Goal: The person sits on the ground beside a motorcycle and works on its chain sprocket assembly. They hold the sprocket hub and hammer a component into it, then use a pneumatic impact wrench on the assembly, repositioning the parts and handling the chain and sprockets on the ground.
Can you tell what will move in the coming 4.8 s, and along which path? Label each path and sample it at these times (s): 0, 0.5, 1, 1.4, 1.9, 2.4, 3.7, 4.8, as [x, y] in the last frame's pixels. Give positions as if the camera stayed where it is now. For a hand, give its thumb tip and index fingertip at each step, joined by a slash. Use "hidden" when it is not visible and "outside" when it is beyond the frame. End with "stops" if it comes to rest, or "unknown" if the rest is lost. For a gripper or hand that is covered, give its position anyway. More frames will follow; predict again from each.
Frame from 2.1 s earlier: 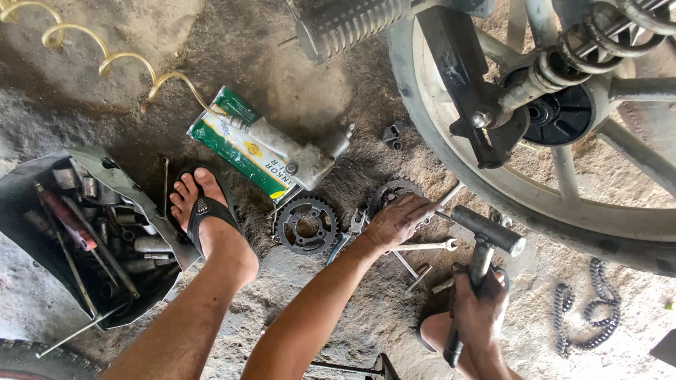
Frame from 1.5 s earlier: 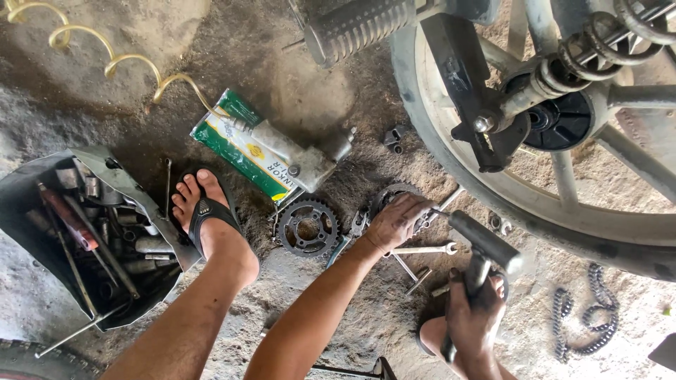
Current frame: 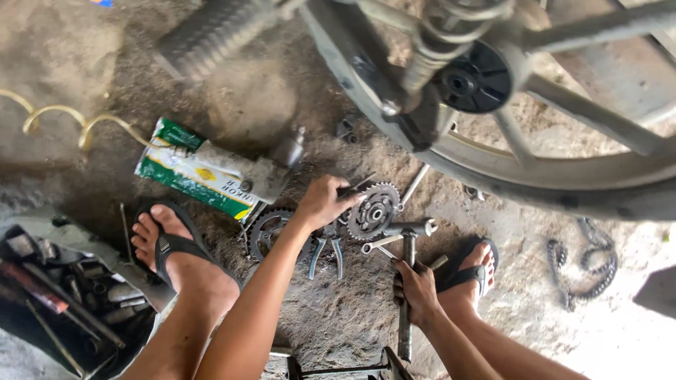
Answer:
steel hammer: [408, 269] [405, 269] [406, 267] [404, 267] [404, 268] [405, 266] [427, 241] [438, 236]
short dark steel socket: [344, 192] [348, 197] [350, 197] [349, 196] [346, 197] [345, 194] [339, 207] [346, 171]
left hand: [358, 196]/[348, 192] [359, 207]/[349, 200] [359, 208]/[343, 199] [354, 209]/[340, 194] [354, 210]/[342, 189] [355, 199]/[343, 202] [348, 203]/[337, 201] [348, 173]/[348, 165]
right hand: [395, 262]/[398, 271] [390, 263]/[397, 273] [392, 262]/[398, 273] [391, 264]/[393, 274] [391, 263]/[395, 275] [393, 261]/[394, 271] [409, 252]/[406, 256] [418, 248]/[418, 255]

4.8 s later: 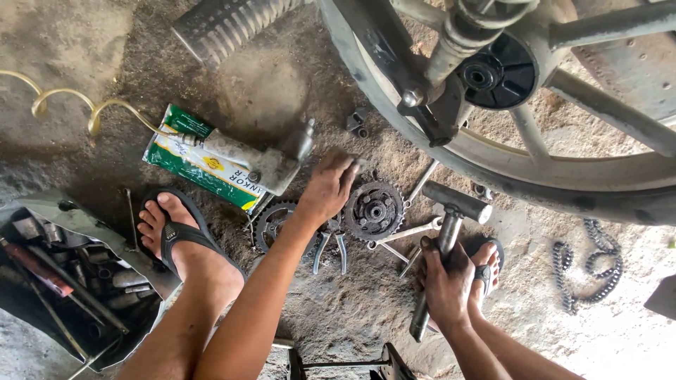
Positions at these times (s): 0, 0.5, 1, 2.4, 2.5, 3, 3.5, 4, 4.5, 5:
steel hammer: [448, 234] [444, 233] [441, 236] [422, 248] [415, 247] [445, 255] [430, 243] [426, 244] [420, 238] [458, 246]
short dark steel socket: [357, 167] [370, 191] [369, 191] [376, 202] [375, 202] [372, 200] [378, 202] stops
left hand: [359, 168]/[359, 161] [367, 202]/[374, 185] [367, 201]/[375, 184] [366, 212]/[381, 210] [368, 212]/[386, 212] [362, 210]/[377, 197] [364, 211]/[379, 199] [366, 211]/[382, 198] [367, 208]/[380, 197] [368, 205]/[380, 194]
right hand: [427, 246]/[426, 253] [419, 245]/[426, 248] [418, 249]/[424, 252] [417, 267]/[427, 251] [413, 273]/[423, 265] [424, 272]/[436, 254] [417, 268]/[426, 255] [415, 268]/[426, 255] [412, 264]/[422, 250] [427, 269]/[437, 249]

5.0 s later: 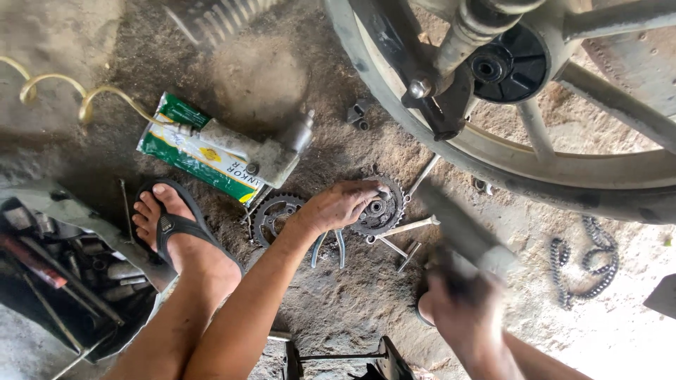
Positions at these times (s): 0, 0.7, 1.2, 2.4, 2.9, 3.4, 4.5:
steel hammer: [465, 245] [435, 225] [418, 228] [430, 229] [429, 231] [426, 230] [404, 231]
right hand: [432, 268]/[443, 248] [427, 261]/[438, 250] [420, 262]/[435, 238] [423, 263]/[440, 244] [422, 266]/[439, 246] [420, 269]/[434, 245] [407, 267]/[420, 243]

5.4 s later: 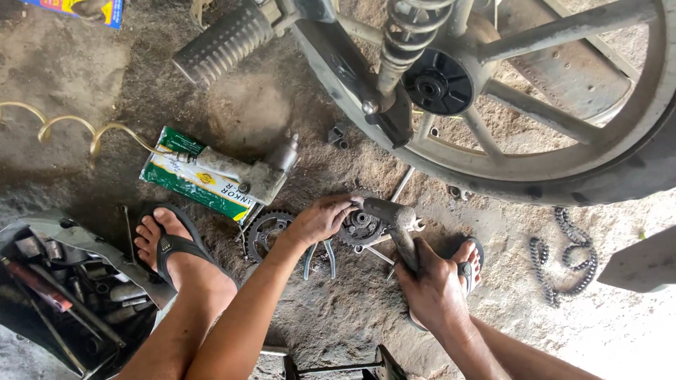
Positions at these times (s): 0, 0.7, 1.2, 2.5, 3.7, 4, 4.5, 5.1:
steel hammer: [399, 229] [438, 251] [407, 235] [402, 235] [405, 239] [400, 240] [393, 239] [414, 234]
short dark steel socket: [356, 201] [363, 206] [356, 201] [356, 203] [358, 203] [354, 206] [359, 212] [364, 220]
left hand: [351, 212]/[360, 201] [352, 214]/[363, 207] [350, 206]/[358, 200] [352, 215]/[360, 205] [354, 212]/[360, 204] [351, 217]/[359, 208] [351, 220]/[358, 213] [360, 228]/[364, 222]
right hand: [400, 265]/[417, 237] [400, 265]/[409, 250] [404, 266]/[420, 243] [397, 269]/[405, 254] [401, 270]/[406, 251] [399, 269]/[406, 247] [397, 268]/[403, 258] [407, 264]/[413, 255]

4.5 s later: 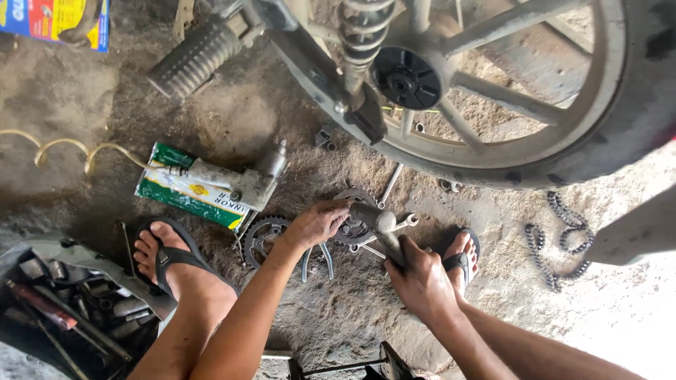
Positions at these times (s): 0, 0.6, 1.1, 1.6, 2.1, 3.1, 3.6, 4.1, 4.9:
steel hammer: [383, 230] [404, 224] [399, 237] [391, 239] [400, 231] [393, 239] [391, 248] [405, 242] [408, 252]
short dark steel socket: [351, 207] [357, 214] [360, 225] [360, 230] [356, 219] [359, 230] stops
left hand: [344, 215]/[351, 208] [353, 223]/[358, 217] [353, 232]/[362, 221] [354, 233]/[362, 229] [352, 228]/[358, 220] [352, 236]/[360, 228] [349, 238]/[364, 229] [353, 238]/[363, 233] [351, 235]/[361, 225]
right hand: [389, 259]/[395, 249] [398, 254]/[404, 245] [399, 267]/[406, 246] [399, 269]/[406, 266] [399, 264]/[405, 253] [397, 274]/[406, 261] [398, 281]/[402, 267] [405, 272]/[411, 254] [406, 280]/[411, 256]

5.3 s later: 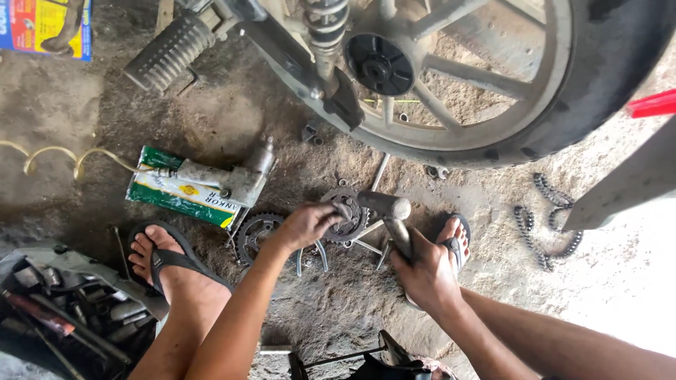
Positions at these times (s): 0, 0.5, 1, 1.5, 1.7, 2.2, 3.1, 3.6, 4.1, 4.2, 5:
steel hammer: [393, 222] [427, 214] [430, 203] [432, 212] stops
pneumatic impact wrench: [233, 182] [233, 182] [233, 182] [233, 182] [233, 182] [233, 182] [233, 182] [245, 165] [284, 186] [291, 186] [422, 225]
short dark steel socket: [341, 211] [365, 269] [369, 243] [373, 216] [366, 223] [350, 240] hidden hidden [183, 117] [208, 128] [324, 206]
long silver socket: [415, 247] [415, 247] [415, 241] [385, 221] [363, 226] [323, 236] [311, 235] stops
yellow coiled air hose: [32, 160] [32, 160] [32, 160] [32, 160] [32, 160] [32, 160] [32, 160] [32, 160] outside outside hidden
left hand: [337, 221]/[343, 219] [358, 271]/[364, 266] [404, 248]/[402, 237] [371, 227]/[363, 218] [337, 224]/[339, 202] [225, 249]/[220, 230] [211, 243]/[254, 204] [135, 180]/[118, 164] [178, 138]/[173, 112] [197, 146]/[209, 128] [326, 223]/[334, 204]
right hand: [395, 249]/[400, 231] [419, 223]/[427, 230] [423, 221]/[433, 209] [386, 215]/[379, 212] [367, 226]/[364, 216] [339, 244]/[342, 222] [234, 244]/[230, 237] [215, 143]/[195, 144] [270, 181]/[254, 184] [282, 192]/[272, 205] [416, 299]/[408, 278]

